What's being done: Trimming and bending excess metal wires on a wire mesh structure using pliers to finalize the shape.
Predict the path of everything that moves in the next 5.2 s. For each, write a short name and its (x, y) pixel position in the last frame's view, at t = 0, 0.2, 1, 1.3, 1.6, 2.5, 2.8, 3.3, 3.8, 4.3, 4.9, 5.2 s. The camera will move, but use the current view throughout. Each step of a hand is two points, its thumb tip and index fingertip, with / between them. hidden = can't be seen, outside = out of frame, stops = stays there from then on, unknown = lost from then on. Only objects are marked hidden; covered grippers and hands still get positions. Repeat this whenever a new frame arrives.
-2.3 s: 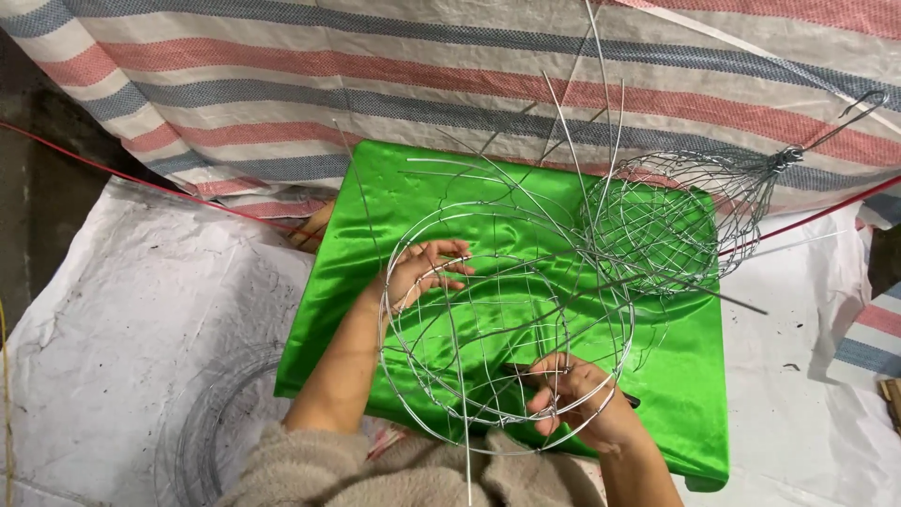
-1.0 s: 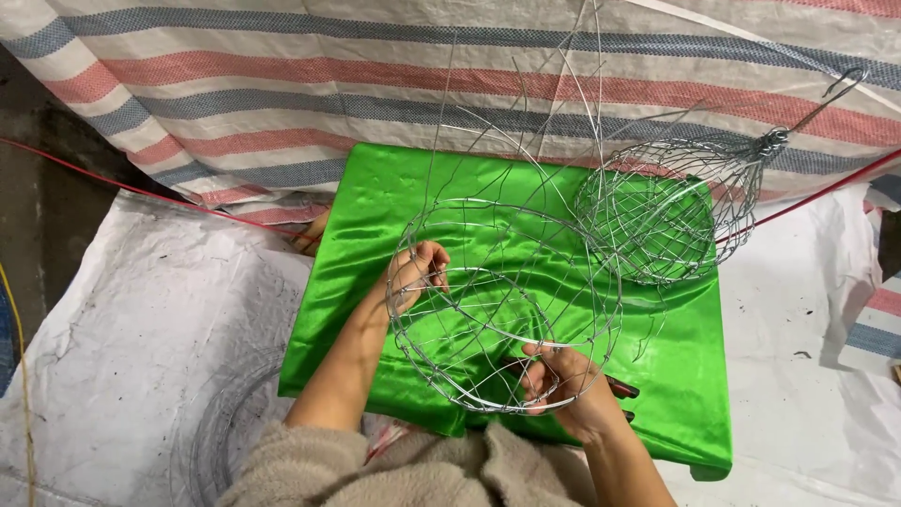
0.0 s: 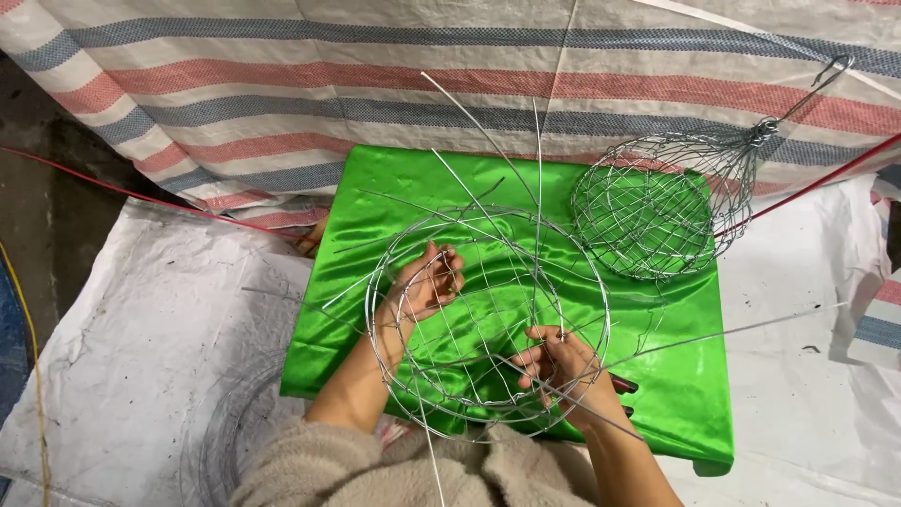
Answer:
unfinished open wire basket: (487, 313) (490, 312) (496, 299) (493, 258) (440, 276) (517, 250) (514, 226) (495, 216) (460, 205) (459, 187) (464, 195) (467, 198)
red and black pliers: (577, 386) (577, 386) (577, 386) (577, 386) (577, 386) (577, 386) (577, 386) (577, 386) (577, 386) (571, 371) (536, 379) (539, 376)
left hand: (432, 246)/(451, 257) (431, 247)/(449, 257) (437, 240)/(457, 241) (402, 240)/(454, 230) (414, 252)/(450, 254) (411, 423)/(388, 348) (498, 333)/(490, 308) (476, 325)/(464, 313) (484, 304)/(468, 305) (469, 290)/(456, 292) (476, 295)/(459, 289) (475, 295)/(458, 291)
right hand: (549, 335)/(531, 336) (550, 338)/(532, 334) (549, 327)/(533, 326) (529, 327)/(527, 311) (469, 375)/(489, 349) (461, 338)/(469, 334) (466, 322)/(466, 315) (554, 337)/(580, 321) (564, 341)/(582, 318) (557, 391)/(571, 388) (536, 411)/(502, 386) (543, 412)/(508, 390)

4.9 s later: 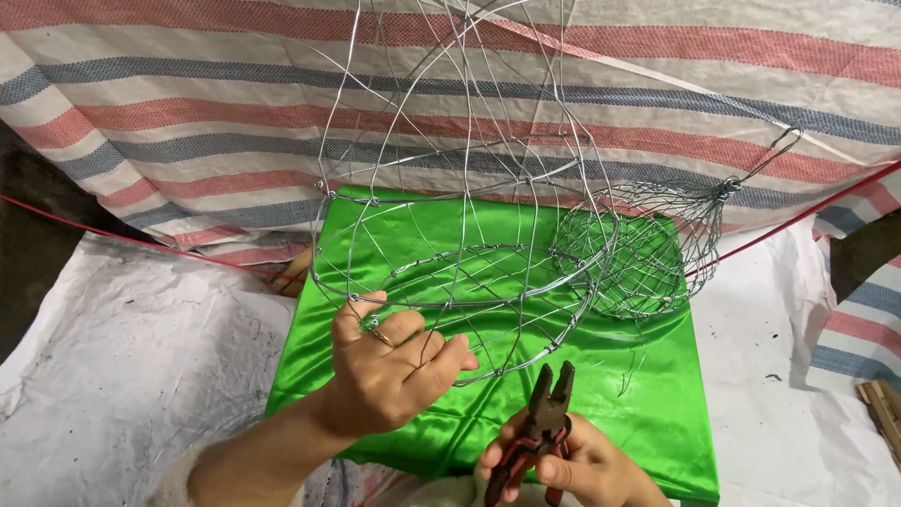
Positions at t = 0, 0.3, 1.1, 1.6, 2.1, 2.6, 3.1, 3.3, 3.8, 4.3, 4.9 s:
unfinished open wire basket: (467, 253) (470, 256) (502, 269) (509, 258) (509, 255) (500, 253) (511, 267) (506, 253) (517, 263) (523, 285) (497, 241)
red and black pliers: (538, 434) (540, 431) (547, 433) (548, 426) (549, 424) (546, 425) (544, 424) (545, 429) (544, 419) (551, 418) (541, 429)
left hand: (480, 352)/(464, 347) (479, 352)/(464, 350) (455, 358)/(476, 358) (480, 349)/(478, 348) (481, 348)/(476, 343) (485, 346)/(476, 341) (488, 355)/(483, 354) (483, 344)/(471, 339) (479, 344)/(470, 340) (479, 342)/(471, 340) (453, 323)/(445, 318)
right hand: (541, 469)/(503, 441) (548, 470)/(509, 445) (564, 486)/(508, 450) (562, 475)/(510, 440) (561, 471)/(505, 427) (562, 474)/(507, 439) (562, 472)/(510, 444) (557, 479)/(505, 445) (550, 470)/(492, 402) (556, 469)/(497, 403) (523, 459)/(492, 400)

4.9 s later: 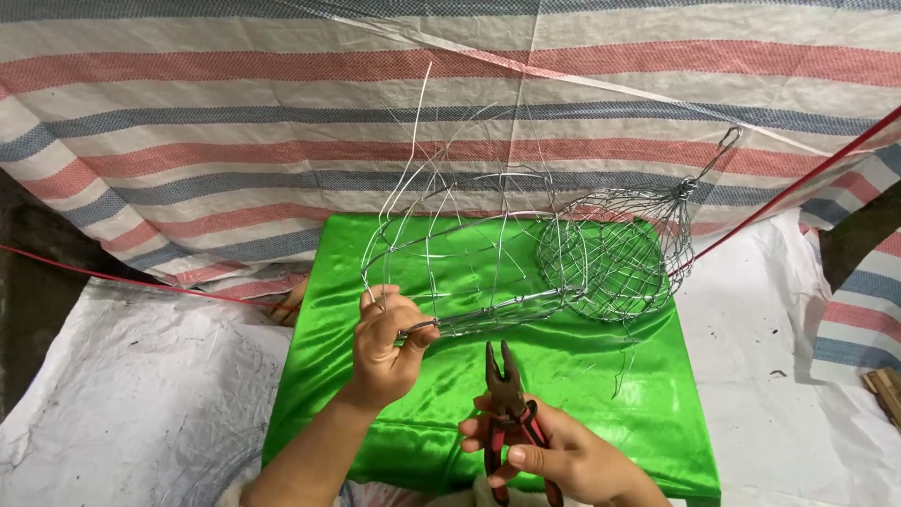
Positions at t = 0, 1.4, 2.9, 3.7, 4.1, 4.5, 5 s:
unfinished open wire basket: (472, 251) (454, 270) (457, 290) (447, 276) (446, 273) (437, 273) (439, 283)
left hand: (436, 331)/(428, 327) (436, 346)/(444, 345) (437, 379)/(444, 375) (445, 361)/(439, 355) (450, 361)/(443, 356) (446, 356)/(443, 352) (427, 355)/(438, 357)
right hand: (509, 456)/(479, 404) (572, 360)/(581, 319) (513, 338)/(507, 306) (483, 348)/(490, 328) (495, 345)/(493, 331) (501, 341)/(495, 321) (497, 336)/(504, 303)

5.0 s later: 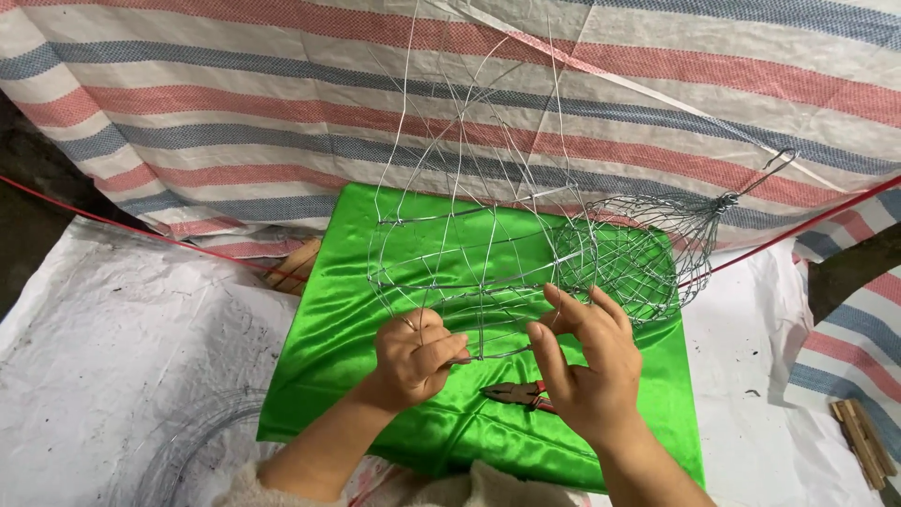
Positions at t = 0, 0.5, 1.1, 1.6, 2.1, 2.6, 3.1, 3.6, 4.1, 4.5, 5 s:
unfinished open wire basket: (479, 268) (475, 274) (475, 274) (480, 281) (486, 266) (482, 276) (479, 278) (476, 277) (474, 263) (469, 255) (457, 263)
left hand: (453, 338)/(467, 342) (469, 351)/(475, 355) (473, 369)/(465, 367) (471, 372)/(466, 369) (460, 342)/(466, 318) (459, 338)/(449, 308) (474, 298)/(495, 271) (483, 296)/(490, 265) (463, 285)/(481, 277) (453, 310)/(459, 293) (614, 502)/(602, 481)
right hand: (536, 328)/(549, 296) (542, 324)/(542, 296) (622, 310)/(624, 288) (577, 263)/(567, 260) (556, 267)/(556, 271) (554, 270)/(553, 275) (550, 288)/(551, 292) (548, 287)/(548, 291) (537, 293)/(536, 296) (518, 301)/(519, 290) (721, 311)/(711, 312)

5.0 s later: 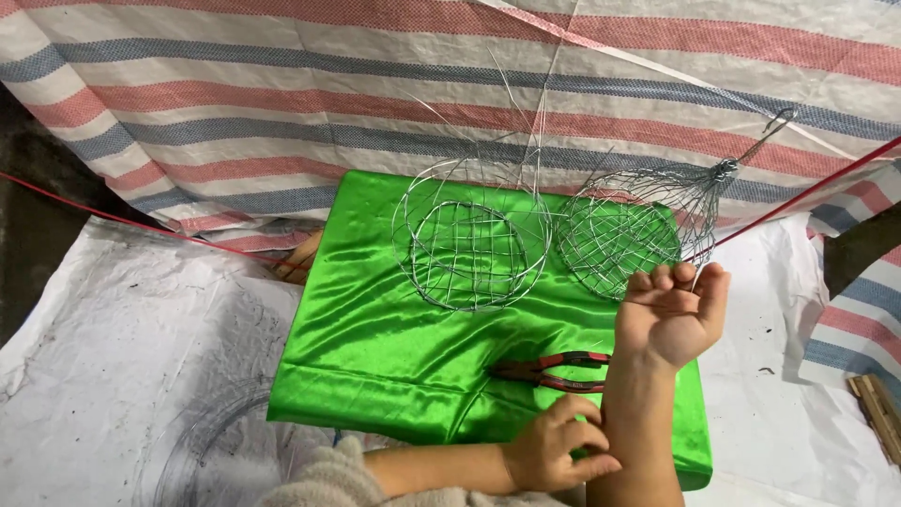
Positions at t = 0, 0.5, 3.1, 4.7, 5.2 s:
left hand: (615, 466)/(604, 446) (633, 462)/(616, 450) unknown
right hand: (721, 274)/(711, 276) (719, 264)/(714, 272) (683, 270)/(653, 274) (713, 280)/(679, 283) (712, 286)/(680, 288)

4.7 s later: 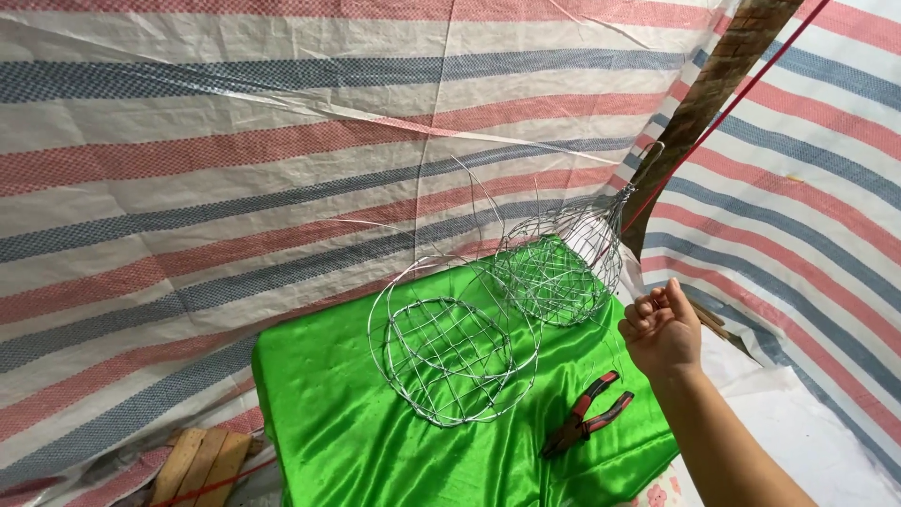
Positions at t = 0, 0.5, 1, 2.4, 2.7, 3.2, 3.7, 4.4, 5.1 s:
bunch of long wire strands: hidden hidden hidden (619, 340) (636, 353) (624, 348) (622, 374) (685, 263) (571, 312)
right hand: (675, 280)/(657, 293) (679, 284)/(661, 297) outside (680, 403)/(663, 399) (679, 412)/(660, 408) (687, 418)/(668, 412) (714, 466)/(695, 464) outside (749, 412)/(610, 444)

